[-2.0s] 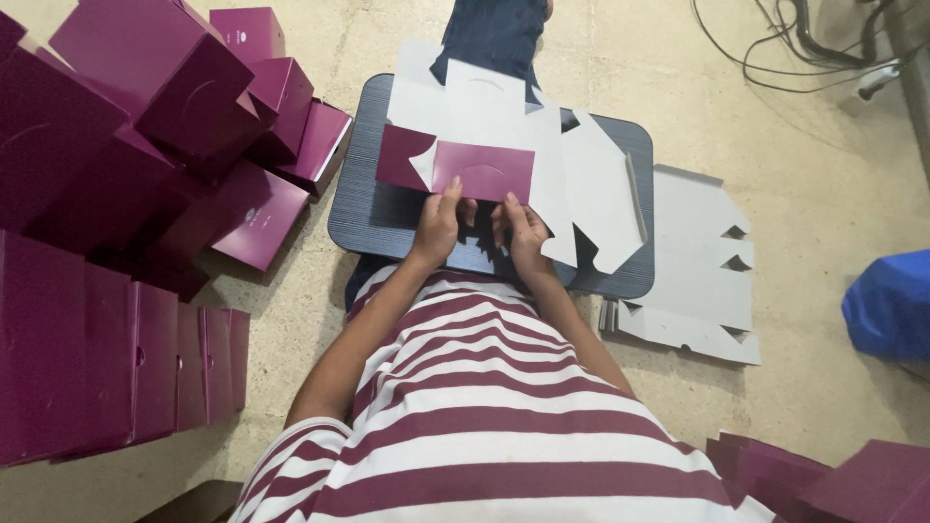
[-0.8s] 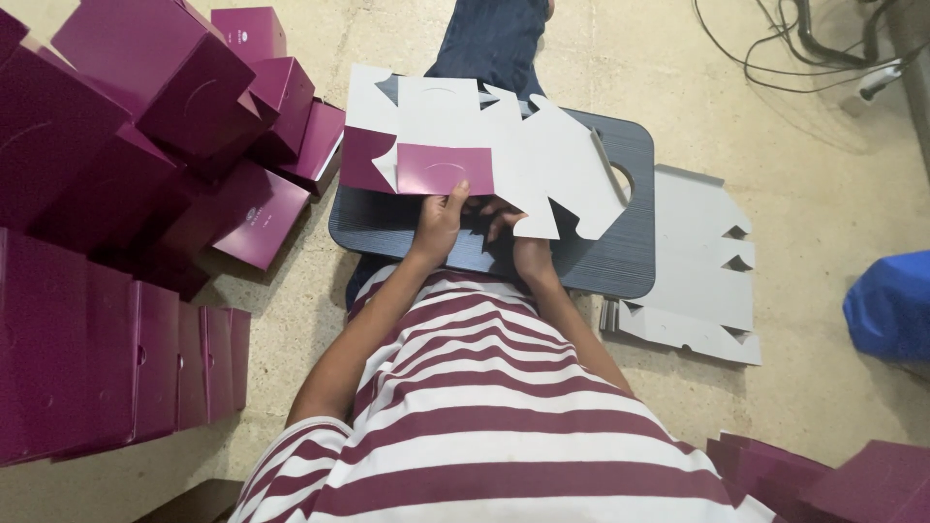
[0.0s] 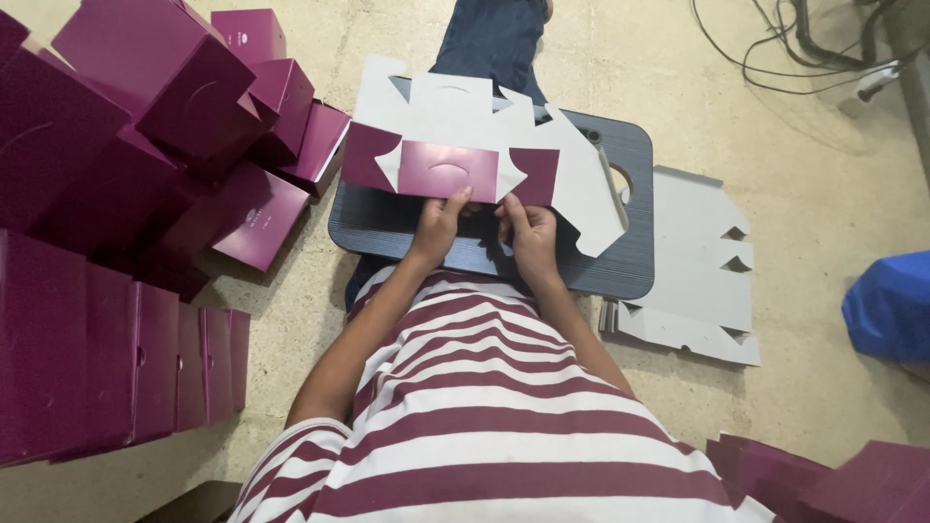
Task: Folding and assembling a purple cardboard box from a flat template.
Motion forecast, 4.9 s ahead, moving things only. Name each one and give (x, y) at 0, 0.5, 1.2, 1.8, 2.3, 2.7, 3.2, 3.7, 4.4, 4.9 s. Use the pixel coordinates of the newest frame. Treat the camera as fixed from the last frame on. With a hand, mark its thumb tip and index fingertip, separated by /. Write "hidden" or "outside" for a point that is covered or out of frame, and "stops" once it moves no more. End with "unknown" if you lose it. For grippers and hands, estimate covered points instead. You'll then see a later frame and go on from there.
purple and white cardboard box template: (487, 148) (485, 159) (479, 154) (459, 146) stops
left hand: (472, 191)/(480, 199) (494, 201)/(498, 216) (486, 194)/(494, 204) (469, 183)/(477, 203) (473, 181)/(481, 197) (480, 188)/(484, 200) (476, 187)/(481, 199) (475, 186)/(482, 198) (470, 182)/(480, 200) (467, 179)/(479, 196)
right hand: (510, 196)/(494, 214) (505, 197)/(492, 225) (515, 197)/(492, 222) (504, 202)/(491, 214) (523, 195)/(501, 201) (522, 193)/(505, 210) (536, 191)/(518, 214) (555, 193)/(536, 221) (570, 197)/(554, 224) (579, 200)/(560, 226)

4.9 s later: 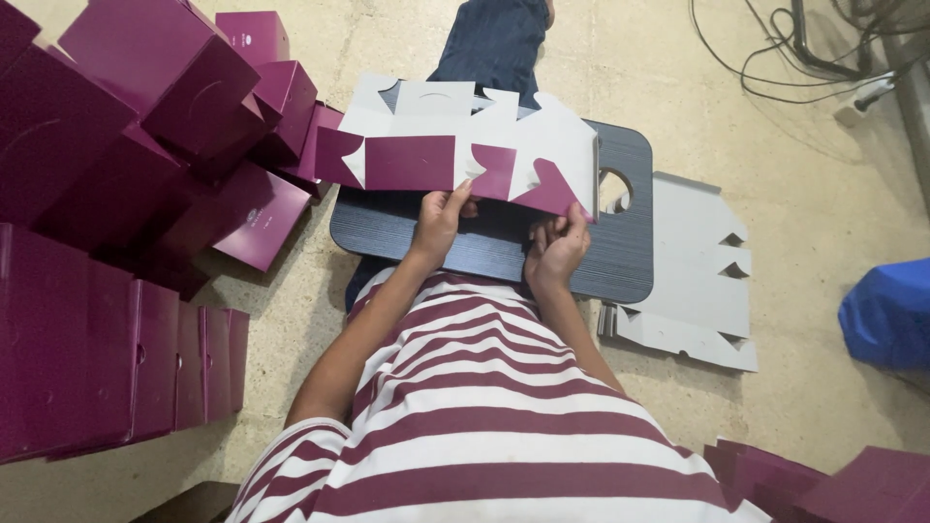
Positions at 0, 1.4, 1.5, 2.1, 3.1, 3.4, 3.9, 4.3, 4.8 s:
purple and white cardboard box template: (461, 147) (523, 210) (506, 228) (477, 199) (545, 177) (544, 176) (560, 179) (563, 181) (575, 181)
left hand: (470, 183)/(481, 200) (438, 171)/(465, 178) (432, 166)/(457, 162) (416, 157)/(460, 133) (478, 183)/(473, 176) (467, 181)/(465, 174) (475, 183)/(483, 187) (477, 189)/(491, 210) (504, 204)/(498, 227)
right hand: (580, 204)/(561, 230) (589, 249)/(536, 238) (573, 247)/(532, 236) (508, 245)/(501, 229) (518, 203)/(512, 215) (499, 209)/(502, 211) (506, 204)/(502, 211) (520, 199)/(507, 214) (540, 199)/(527, 214)

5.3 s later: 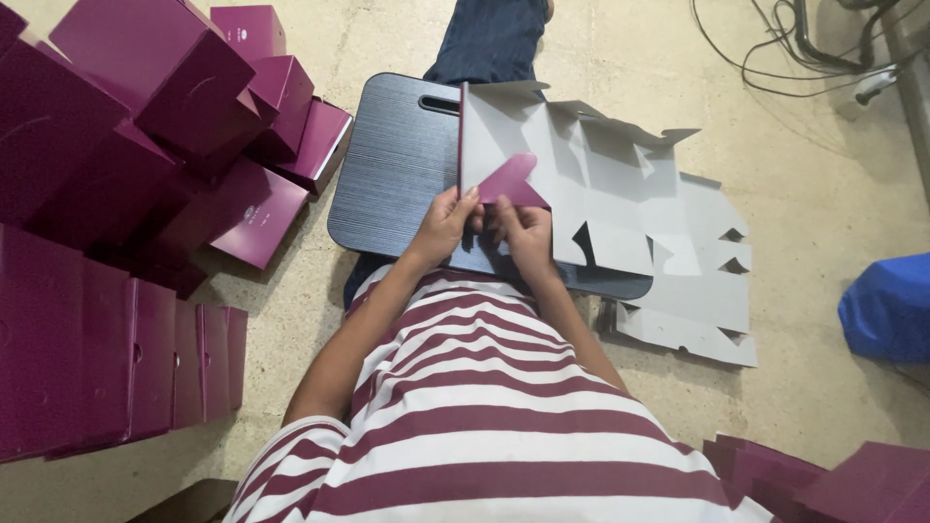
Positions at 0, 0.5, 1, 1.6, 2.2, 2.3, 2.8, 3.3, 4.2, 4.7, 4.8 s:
purple and white cardboard box template: (570, 177) (577, 176) (574, 170) (551, 171) (560, 165) (542, 166) (519, 166) (512, 173) (497, 170) (493, 165) (496, 162)
left hand: (477, 189)/(483, 212) (485, 192)/(490, 218) (483, 190)/(488, 218) (441, 173)/(448, 198) (461, 180)/(483, 207) (492, 200)/(496, 219) (479, 196)/(486, 215) (496, 208)/(497, 217) (497, 203)/(501, 235) (464, 182)/(477, 195) (464, 184)/(476, 195)
right hand: (501, 197)/(492, 213) (518, 193)/(490, 216) (539, 189)/(492, 204) (525, 200)/(503, 203) (527, 192)/(515, 205) (522, 195)/(510, 210) (501, 201)/(488, 220) (501, 203)/(486, 233) (504, 200)/(488, 232) (515, 199)/(494, 199) (513, 199)/(494, 201)

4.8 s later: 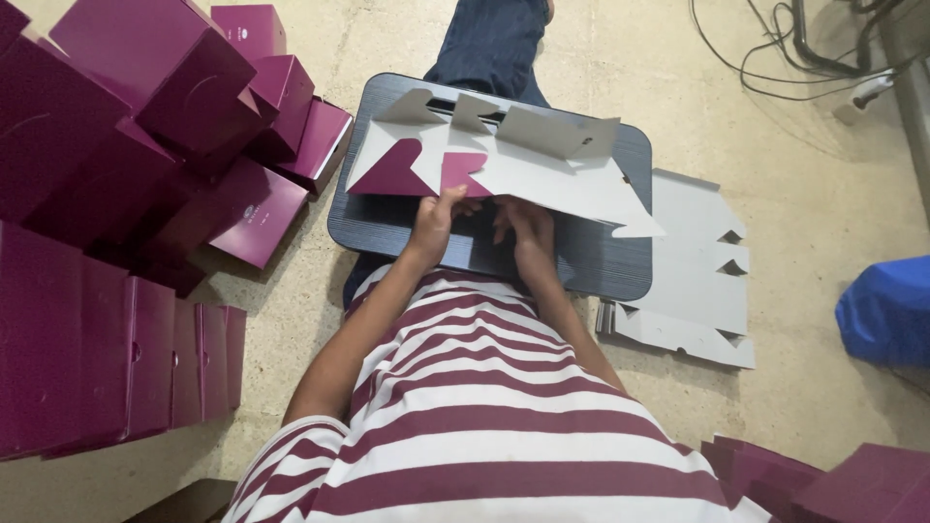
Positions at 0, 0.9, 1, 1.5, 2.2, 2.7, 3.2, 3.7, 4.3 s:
purple and white cardboard box template: (497, 163) (503, 158) (497, 161) (493, 159) (486, 153) (468, 151) (470, 153) (475, 155) (457, 151)
left hand: (465, 184)/(477, 196) (493, 206)/(499, 197) (489, 205)/(493, 194) (488, 206)/(491, 202) (484, 204)/(493, 213) (482, 186)/(496, 215) (484, 192)/(499, 212) (488, 193)/(497, 210) (483, 184)/(491, 202)
right hand: (514, 200)/(494, 201) (507, 201)/(494, 220) (502, 204)/(491, 224) (512, 201)/(496, 221) (513, 200)/(493, 222) (519, 197)/(504, 217) (519, 197)/(501, 221) (533, 201)/(515, 222) (539, 210)/(529, 217)

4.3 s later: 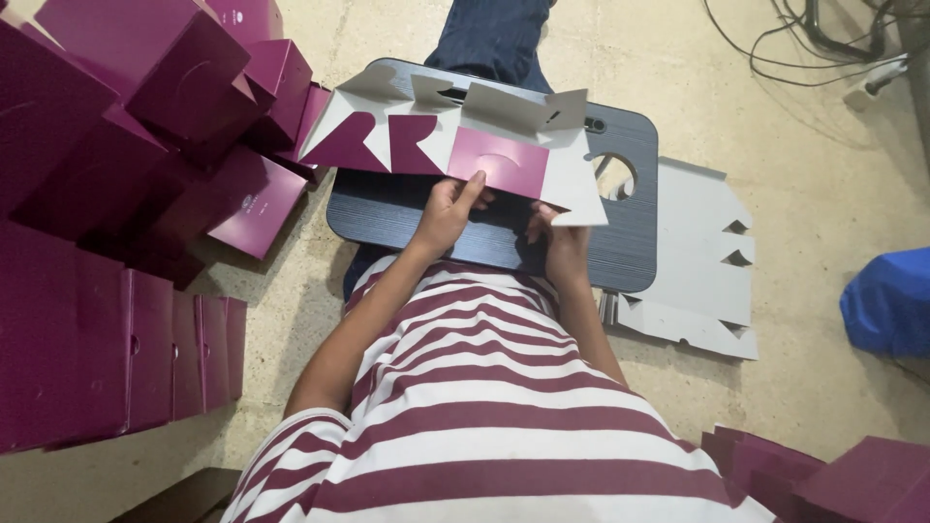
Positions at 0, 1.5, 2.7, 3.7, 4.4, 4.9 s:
left hand: (485, 174)/(493, 193) (488, 180)/(495, 197) (482, 173)/(488, 193) (482, 171)/(488, 191) (483, 171)/(489, 190) (469, 163)/(488, 192)
right hand: (542, 201)/(531, 208) (573, 192)/(553, 218) (590, 196)/(563, 219) (588, 192)/(594, 188) (589, 193)/(591, 189) (594, 202)/(589, 196)

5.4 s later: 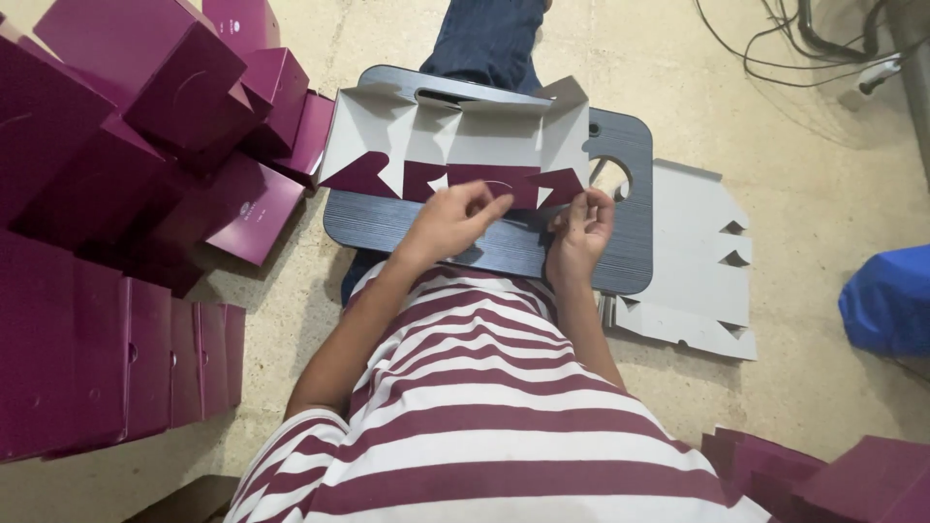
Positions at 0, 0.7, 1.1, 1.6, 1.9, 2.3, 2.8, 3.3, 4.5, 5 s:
purple and white cardboard box template: (458, 142) (456, 150) (460, 176) (474, 176) (472, 174) (476, 175) (476, 169) (505, 105) (492, 134) (488, 135)
left hand: (509, 199)/(495, 215) (503, 174)/(499, 177) (527, 164)/(535, 164) (525, 147)/(547, 138) (535, 150)/(555, 142) (545, 156)/(560, 145) (548, 167)/(572, 149) (524, 83)/(531, 90) (539, 132)/(509, 78) (530, 160)/(510, 112)
right hand: (584, 195)/(585, 192) (584, 193)/(584, 190) (581, 170)/(595, 161) (611, 155)/(631, 150) (608, 156)/(624, 149) (608, 161)/(623, 150) (579, 182)/(589, 154) (602, 169)/(605, 178) (628, 191)/(563, 184) (613, 178)/(593, 193)

